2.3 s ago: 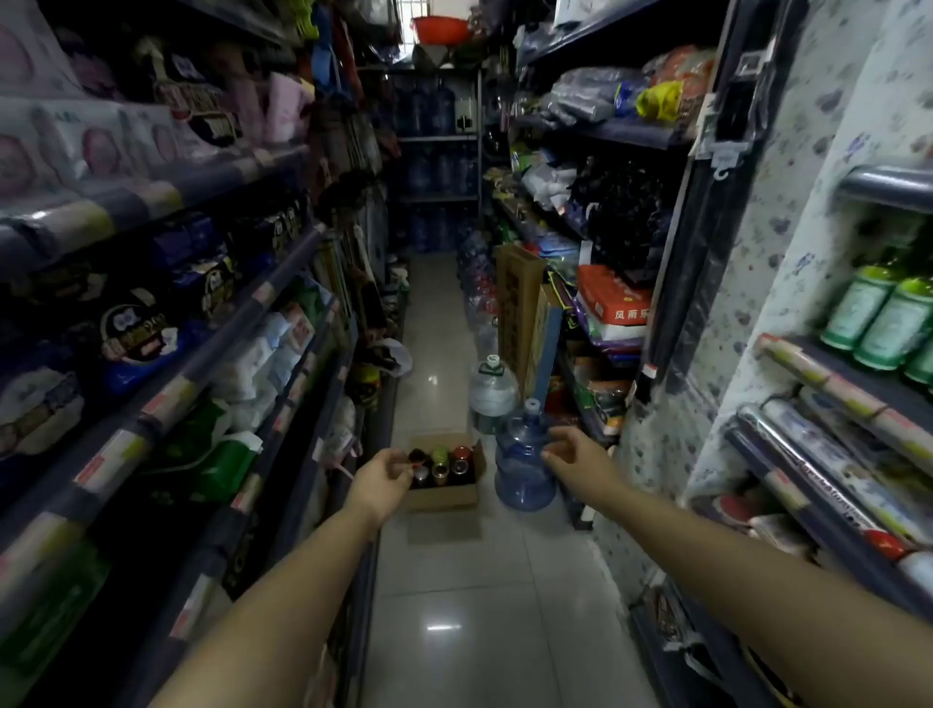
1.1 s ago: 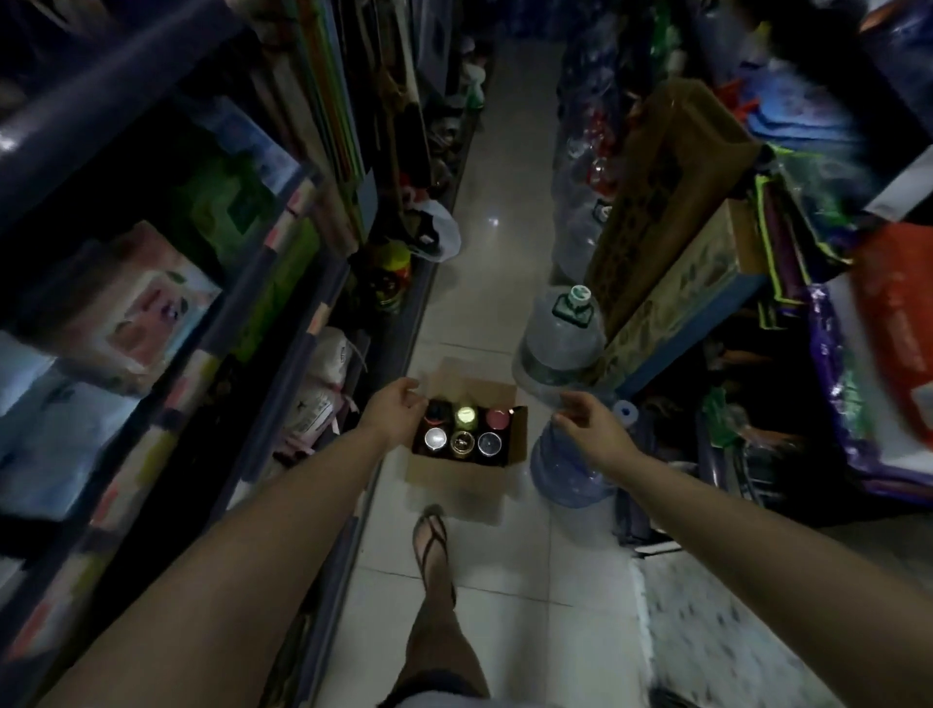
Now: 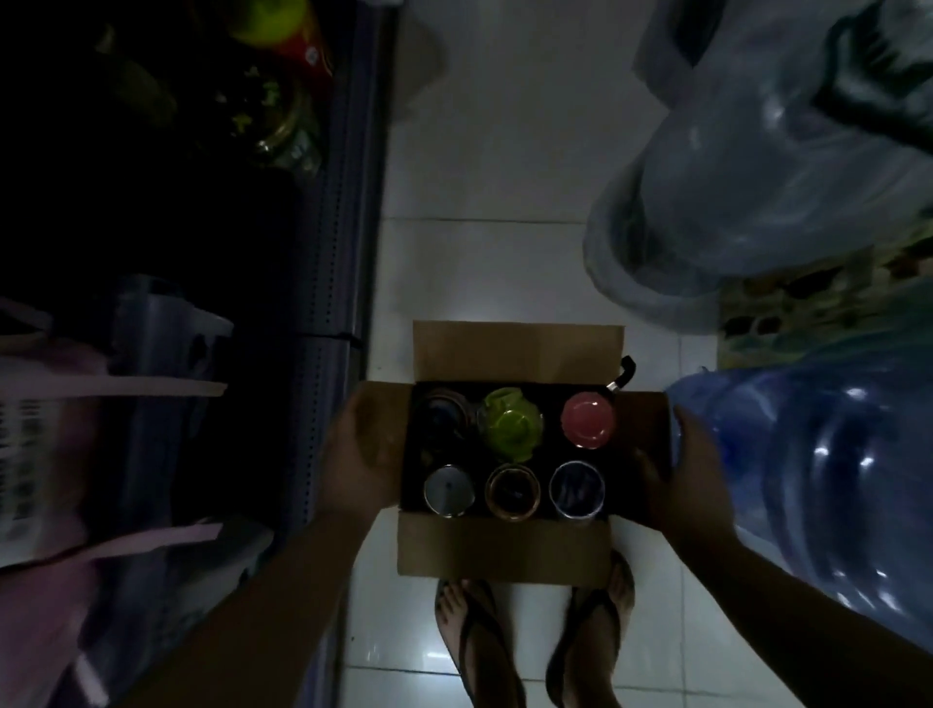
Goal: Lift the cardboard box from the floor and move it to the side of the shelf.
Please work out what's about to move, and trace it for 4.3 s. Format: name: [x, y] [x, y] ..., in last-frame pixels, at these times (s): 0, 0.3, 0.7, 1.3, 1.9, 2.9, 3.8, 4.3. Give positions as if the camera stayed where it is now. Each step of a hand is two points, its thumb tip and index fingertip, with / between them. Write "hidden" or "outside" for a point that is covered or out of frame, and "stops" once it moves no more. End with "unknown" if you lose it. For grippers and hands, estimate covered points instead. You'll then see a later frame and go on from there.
open cardboard box: [510, 453] [511, 451] [510, 457] [584, 568] hidden hidden hidden hidden
red thermos with black label: [588, 420] [588, 420] [589, 431] [817, 531] hidden hidden hidden hidden
navy blue thermos: [576, 489] [576, 489] [573, 489] [759, 677] hidden hidden hidden hidden
lime green bottle: [512, 423] [512, 423] [516, 427] [628, 509] hidden hidden hidden hidden
gold thermos: [512, 492] [512, 492] [514, 495] [606, 692] hidden hidden hidden hidden
clear glass bottle with silver lid: [449, 491] [449, 491] [455, 494] [446, 701] hidden hidden hidden hidden
clear leaf-print bottle with black and orange lid: [443, 420] [443, 420] [445, 425] [435, 502] hidden hidden hidden hidden
left hand: [389, 441]/[367, 396] [389, 441]/[353, 387] [389, 455]/[366, 393] [265, 556]/[196, 421] unknown
right hand: [637, 455]/[649, 420] [640, 442]/[676, 406] [648, 456]/[668, 411] outside unknown

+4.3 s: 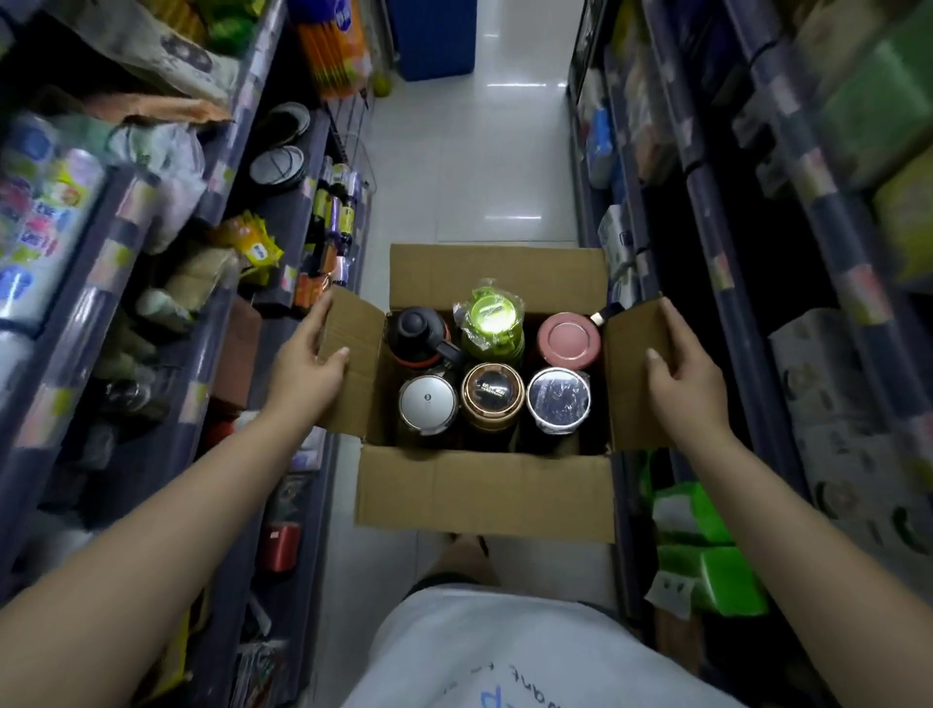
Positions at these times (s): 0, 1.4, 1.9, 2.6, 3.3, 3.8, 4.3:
open cardboard box: [493, 387] [473, 152] [402, 167] [386, 360] [442, 524] [429, 554] [438, 558]
red thermos with black label: [567, 343] [504, 17] [393, 31] [305, 264] [347, 528] [354, 589] [386, 590]
navy blue thermos: [557, 401] [502, 66] [417, 66] [354, 233] [380, 469] [368, 546] [395, 560]
lime green bottle: [493, 324] [452, 21] [350, 57] [346, 298] [426, 554] [407, 606] [421, 604]
gold thermos: [493, 396] [459, 74] [388, 90] [387, 254] [435, 477] [407, 551] [422, 565]
clear glass bottle with silver lid: [429, 406] [417, 83] [362, 111] [432, 261] [491, 473] [446, 546] [449, 561]
clear leaf-print bottle with black and orange lid: [418, 339] [407, 31] [323, 75] [397, 306] [498, 547] [455, 599] [454, 599]
left hand: [346, 346]/[328, 286] [368, 56]/[353, 14] [308, 133]/[266, 112] [462, 369]/[448, 411] [572, 542]/[596, 608] [507, 581]/[523, 633] [494, 584]/[502, 621]
right hand: [650, 353]/[664, 297] [556, 7]/outside outside [264, 198]/[211, 201] [270, 498]/[228, 552] [309, 575]/[286, 620] [356, 578]/[343, 612]

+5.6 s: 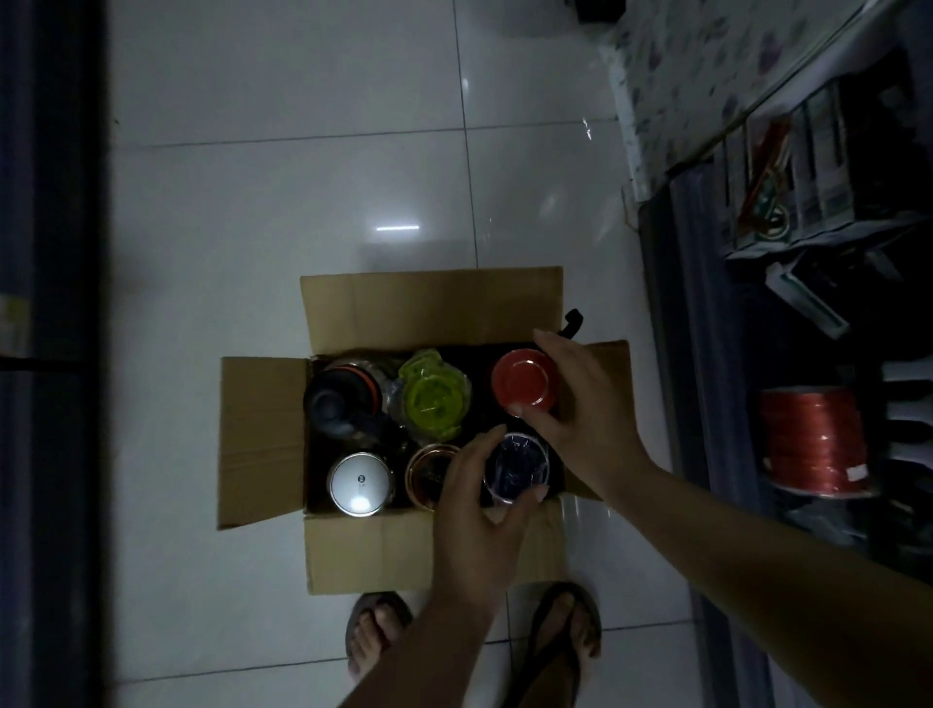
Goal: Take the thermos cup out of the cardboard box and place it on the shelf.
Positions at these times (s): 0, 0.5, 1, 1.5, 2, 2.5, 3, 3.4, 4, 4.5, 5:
red thermos with black label: [523, 382] [524, 383] [605, 349] hidden hidden hidden hidden hidden hidden hidden hidden
left hand: [543, 487]/[507, 426] [535, 494]/[509, 425] [572, 510]/[476, 398] unknown
right hand: [507, 405]/[533, 330] [518, 431]/[525, 341] [590, 406]/[621, 290] unknown

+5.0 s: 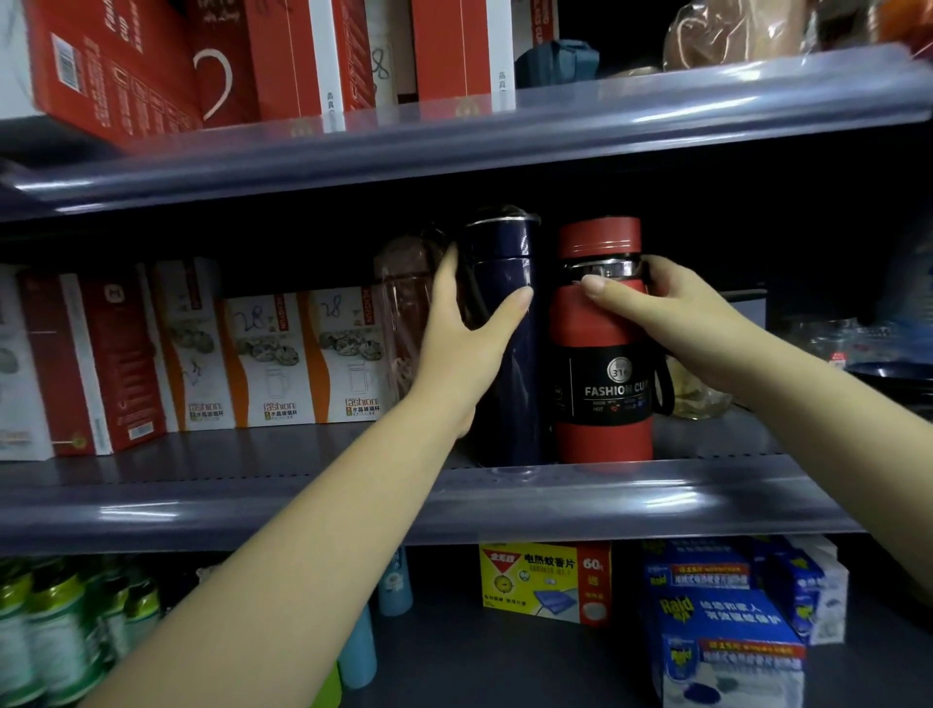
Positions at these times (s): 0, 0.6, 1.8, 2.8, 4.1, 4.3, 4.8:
red thermos with black label: [604, 345] [602, 324] stops
left hand: [535, 290]/[468, 235] [457, 395]/[424, 357] outside outside unknown
right hand: [587, 285]/[587, 267] [668, 308]/[701, 272] outside outside outside outside outside/[170, 636]

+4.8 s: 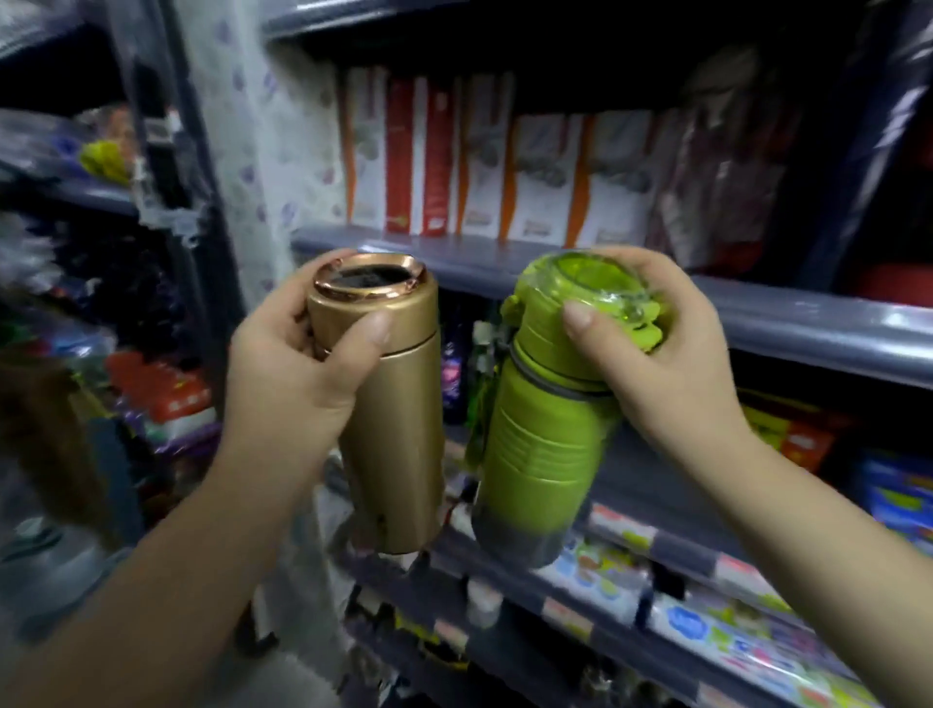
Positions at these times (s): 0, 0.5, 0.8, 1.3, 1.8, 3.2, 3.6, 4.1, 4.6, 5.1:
lime green bottle: [557, 409] [709, 163] [710, 60] [672, 121] [665, 147] [674, 151] stops
gold thermos: [386, 401] [554, 125] [544, 48] [544, 135] [567, 152] [593, 154] [570, 175] stops
left hand: [381, 315]/[373, 263] outside outside [545, 20]/[503, 28] [586, 39]/[569, 52] [617, 103]/[590, 109] [450, 306]/[429, 276] outside outside outside
right hand: [567, 313]/[579, 270] outside outside [690, 11]/outside outside [658, 70]/[731, 58] [500, 192]/[510, 176] [183, 626]/[189, 592] outside outside

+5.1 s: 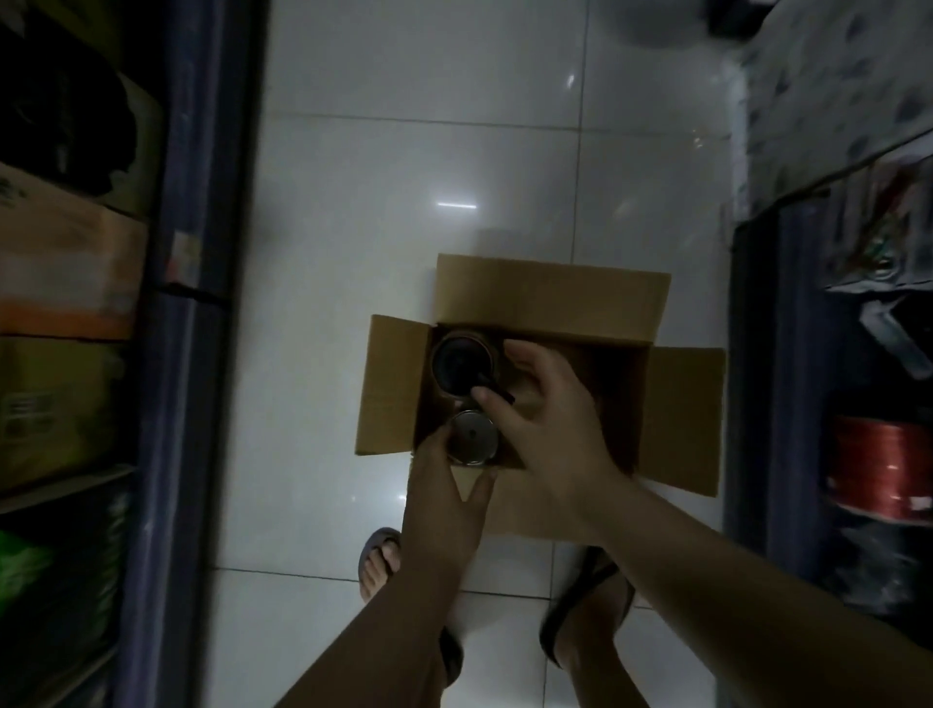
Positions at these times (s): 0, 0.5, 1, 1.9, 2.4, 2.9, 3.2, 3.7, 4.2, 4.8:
clear glass bottle with silver lid: [471, 438] [472, 436] [452, 425] hidden hidden hidden hidden hidden hidden hidden
clear leaf-print bottle with black and orange lid: [464, 366] [459, 364] [516, 308] hidden hidden hidden hidden hidden hidden hidden
left hand: [494, 468]/[457, 421] [497, 452]/[450, 406] [499, 451]/[436, 391] unknown
right hand: [475, 391]/[495, 342] [440, 389]/[464, 326] [504, 338]/[542, 238] unknown

